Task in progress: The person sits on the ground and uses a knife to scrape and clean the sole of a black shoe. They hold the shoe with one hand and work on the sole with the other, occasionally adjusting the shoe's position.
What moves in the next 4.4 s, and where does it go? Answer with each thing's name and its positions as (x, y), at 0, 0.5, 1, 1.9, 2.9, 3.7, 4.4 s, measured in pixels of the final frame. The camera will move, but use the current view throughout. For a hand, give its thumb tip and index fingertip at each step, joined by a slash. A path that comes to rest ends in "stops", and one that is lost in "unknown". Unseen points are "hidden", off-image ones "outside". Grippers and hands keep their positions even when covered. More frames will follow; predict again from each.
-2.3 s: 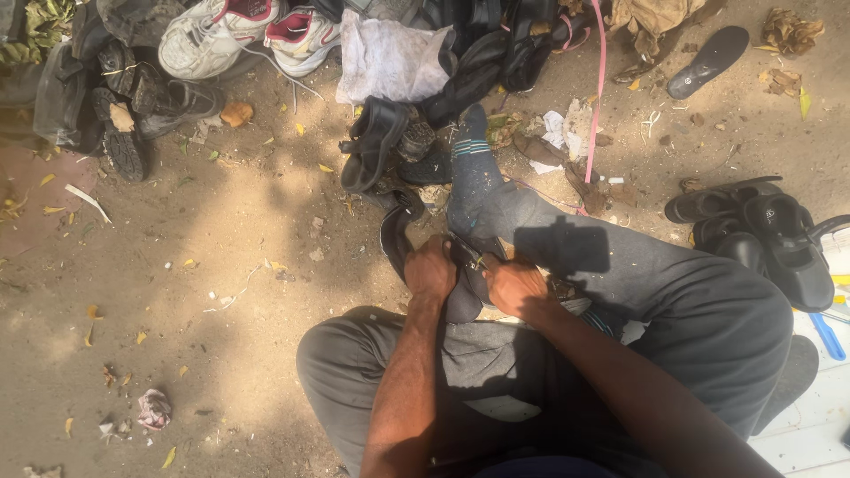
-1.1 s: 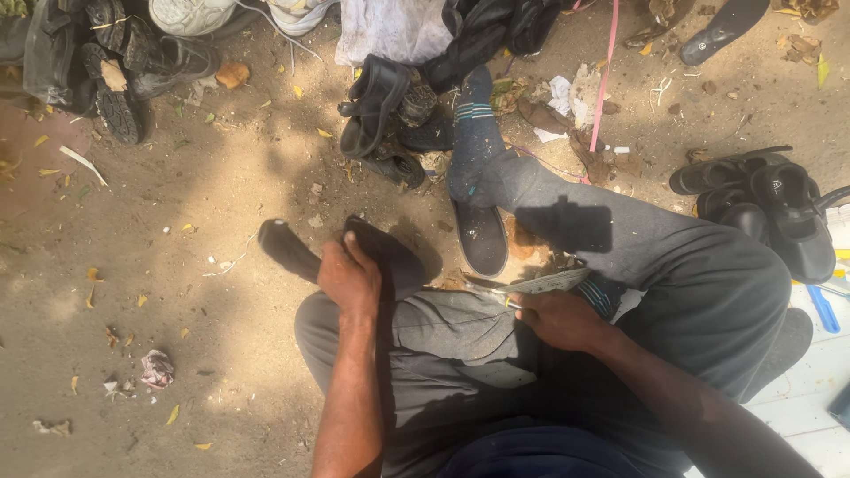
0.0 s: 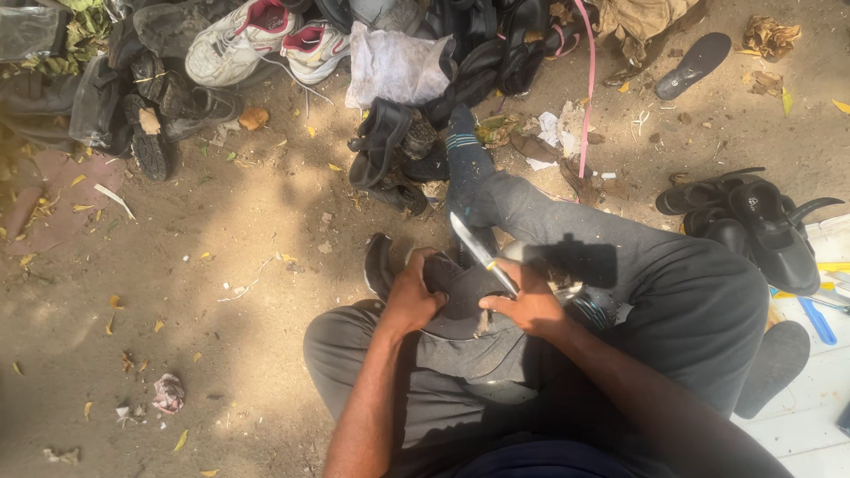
knife with yellow handle: (482, 255) (562, 177) (496, 258) (514, 239) (510, 231) (491, 263) (458, 257)
black leather shoe upper: (445, 285) (529, 221) hidden hidden hidden hidden hidden
black strap shoe: (379, 141) (379, 141) (398, 120) (417, 260) (414, 246) (433, 234) (433, 236)
left hand: (441, 295)/(432, 254) (397, 253)/(389, 235) (400, 153)/(383, 135) (473, 275)/(460, 276) (440, 272)/(423, 277) (432, 247)/(425, 245) (432, 261)/(434, 254)
right hand: (487, 306)/(493, 269) (549, 251)/(563, 218) (520, 282)/(520, 280) (514, 270)/(529, 263) (512, 266)/(526, 258) (501, 282)/(509, 277) (470, 268)/(475, 264)

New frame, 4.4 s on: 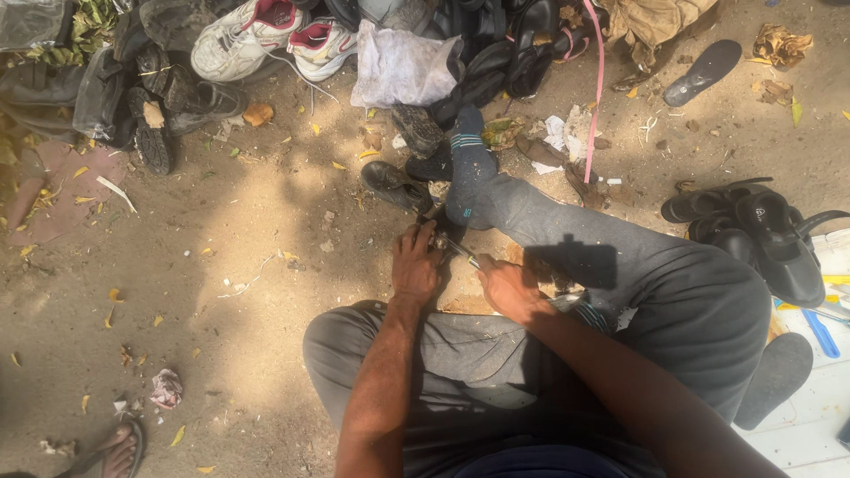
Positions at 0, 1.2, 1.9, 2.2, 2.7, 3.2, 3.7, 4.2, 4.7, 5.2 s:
knife with yellow handle: (466, 255) (452, 267) (472, 278) (485, 292) (491, 292) (494, 306) (484, 287) (476, 280) (512, 294) (503, 259)
black strap shoe: (442, 234) (438, 239) (463, 245) (474, 244) (489, 255) (494, 253) (490, 249) (495, 247) (459, 258) (462, 254)
left hand: (440, 259)/(443, 252) (439, 256)/(436, 248) (465, 258)/(467, 252) (476, 252)/(482, 248) (480, 248)/(488, 231) (480, 280)/(485, 272) (496, 266)/(492, 258) (491, 248)/(486, 246) (489, 273)/(489, 270) (477, 244)/(475, 239)
right hand: (479, 266)/(484, 262) (465, 283)/(467, 289) (477, 301)/(476, 301) (491, 313)/(495, 311) (488, 309)/(485, 310) (484, 314)/(486, 320) (474, 300)/(475, 306) (463, 293)/(464, 298) (516, 309)/(521, 309) (507, 272)/(510, 265)

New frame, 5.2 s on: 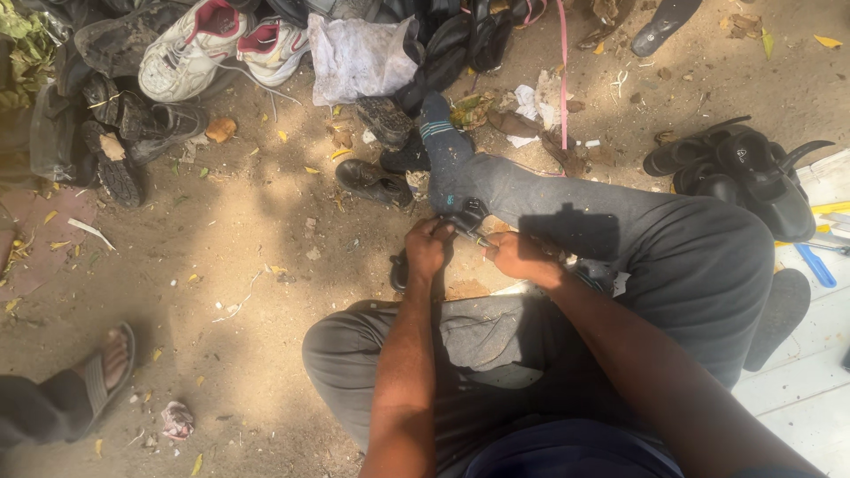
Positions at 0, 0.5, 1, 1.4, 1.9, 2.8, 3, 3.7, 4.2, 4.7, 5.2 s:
knife with yellow handle: (475, 238) (461, 256) (455, 258) (460, 254) (460, 242) (459, 293) (491, 267) (479, 284) (466, 290) (470, 260) (449, 243)
black strap shoe: (436, 239) (432, 233) (432, 232) (417, 221) (429, 212) (424, 221) (427, 230) (429, 221) (435, 227) (405, 224) (394, 240)
left hand: (448, 227)/(446, 221) (437, 224)/(437, 220) (428, 223)/(427, 220) (422, 215)/(424, 218) (440, 237)/(435, 236) (427, 258)/(420, 238) (447, 273)/(437, 250) (451, 236)/(442, 225) (442, 234)/(442, 219) (430, 246)/(409, 232) (427, 251)/(407, 243)
right hand: (481, 250)/(484, 243) (474, 274)/(479, 261) (467, 283)/(472, 278) (476, 279)/(481, 273) (467, 256)/(467, 249) (481, 311)/(485, 305) (502, 290)/(511, 280) (487, 299)/(489, 292) (469, 312)/(479, 302) (484, 291)/(482, 268) (465, 259)/(457, 241)

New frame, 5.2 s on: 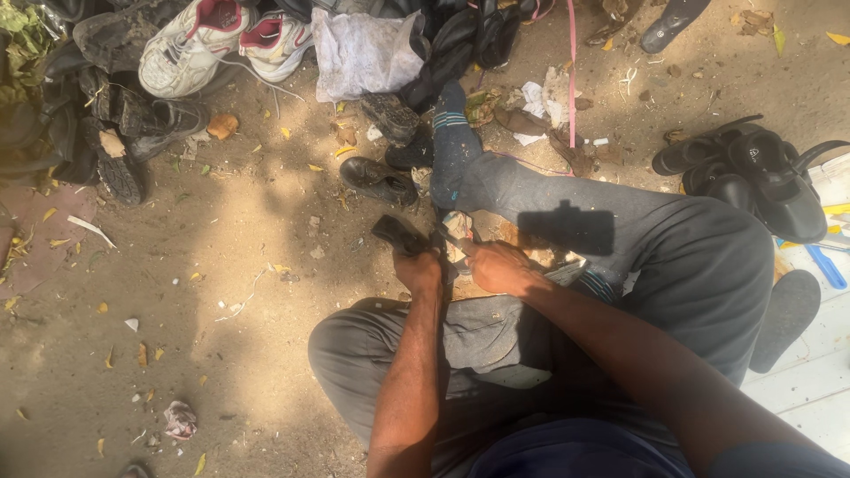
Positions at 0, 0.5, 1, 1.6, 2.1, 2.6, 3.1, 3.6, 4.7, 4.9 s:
knife with yellow handle: (458, 243) (470, 271) (502, 273) (493, 265) (468, 244) (487, 265) (485, 260) (492, 263) (477, 245) (477, 243)
black strap shoe: (402, 238) (401, 258) (358, 284) (398, 205) (410, 215) (402, 220) (309, 249) hidden hidden hidden
dusty worn black shoe: (389, 118) (389, 118) (389, 118) (389, 118) (389, 118) (389, 118) (389, 118) (389, 118) (381, 104) (371, 119)
left hand: (435, 250)/(415, 241) (433, 263)/(408, 250) (407, 284)/(381, 278) (429, 225)/(414, 219) (444, 228)/(434, 229) (414, 222)/(411, 221) (332, 219)/(338, 217) (444, 212)/(431, 213) (404, 112)/(365, 117) (402, 131)/(364, 134)
right hand: (475, 259)/(467, 241) (485, 279)/(472, 264) (526, 292)/(519, 277) (513, 280)/(504, 265) (493, 264)/(485, 248) (503, 280)/(498, 263) (506, 281)/(501, 267) (508, 277)/(501, 259) (497, 265)/(493, 247) (495, 261)/(491, 241)

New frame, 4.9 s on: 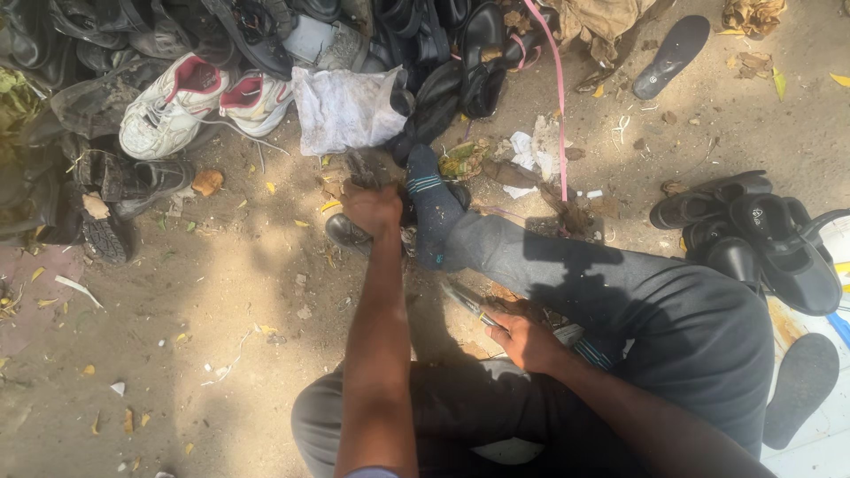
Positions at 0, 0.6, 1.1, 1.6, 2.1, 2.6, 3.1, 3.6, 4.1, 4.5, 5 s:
knife with yellow handle: (470, 305) (472, 298) (477, 297) (462, 301) (458, 308) (444, 305) (439, 306) (435, 307) (437, 305) (446, 310) (454, 305)
dusty worn black shoe: (363, 175) (396, 272) (425, 311) (420, 287) (420, 286) (413, 294) (414, 293) (413, 291) (415, 288) (420, 287) (429, 288)
left hand: (396, 183)/(357, 185) (415, 304)/(379, 281) (417, 342)/(395, 305) (433, 299)/(408, 266) (415, 300)/(412, 301) (420, 302)/(414, 301) (419, 303)/(417, 305) (413, 301)/(410, 298) (417, 301)/(414, 297) (426, 302)/(421, 299) (433, 300)/(434, 300)
right hand: (488, 326)/(484, 302) (490, 328)/(487, 298) (496, 329)/(494, 299) (482, 329)/(482, 300) (484, 337)/(480, 309) (459, 316)/(455, 305) (464, 333)/(458, 309) (464, 336)/(458, 309) (456, 330)/(454, 322) (461, 331)/(459, 317) (472, 322)/(469, 316)

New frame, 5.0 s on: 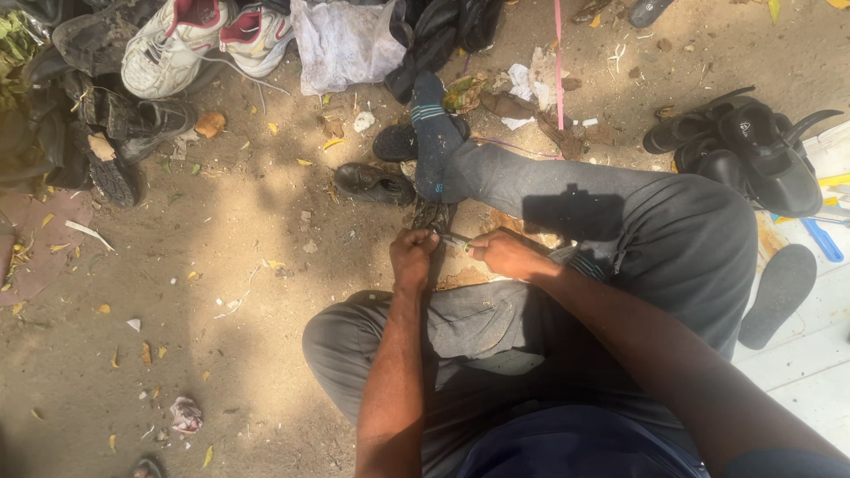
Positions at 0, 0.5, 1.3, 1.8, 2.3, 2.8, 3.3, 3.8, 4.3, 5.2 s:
knife with yellow handle: (457, 240) (450, 267) (482, 273) (469, 262) (489, 268) (497, 230) (493, 240) (482, 225) (475, 234) (489, 235)
dusty worn black shoe: (432, 223) (432, 226) (461, 226) (465, 227) (465, 224) (436, 231) (432, 233) (430, 235) (432, 222) (439, 213)
left hand: (436, 237)/(437, 238) (434, 239)/(433, 236) (459, 233)/(459, 229) (451, 231)/(450, 227) (465, 249)/(474, 238) (484, 222)/(479, 222) (479, 223)/(475, 226) (460, 199)/(459, 202) (443, 202)/(441, 204) (460, 217)/(446, 210)
right hand: (474, 254)/(472, 251) (463, 285)/(463, 279) (481, 293)/(491, 274) (468, 282)/(479, 268) (493, 290)/(495, 275) (505, 241)/(508, 228) (498, 251)/(500, 235) (489, 236)/(487, 225) (483, 252)/(485, 240) (506, 254)/(504, 241)

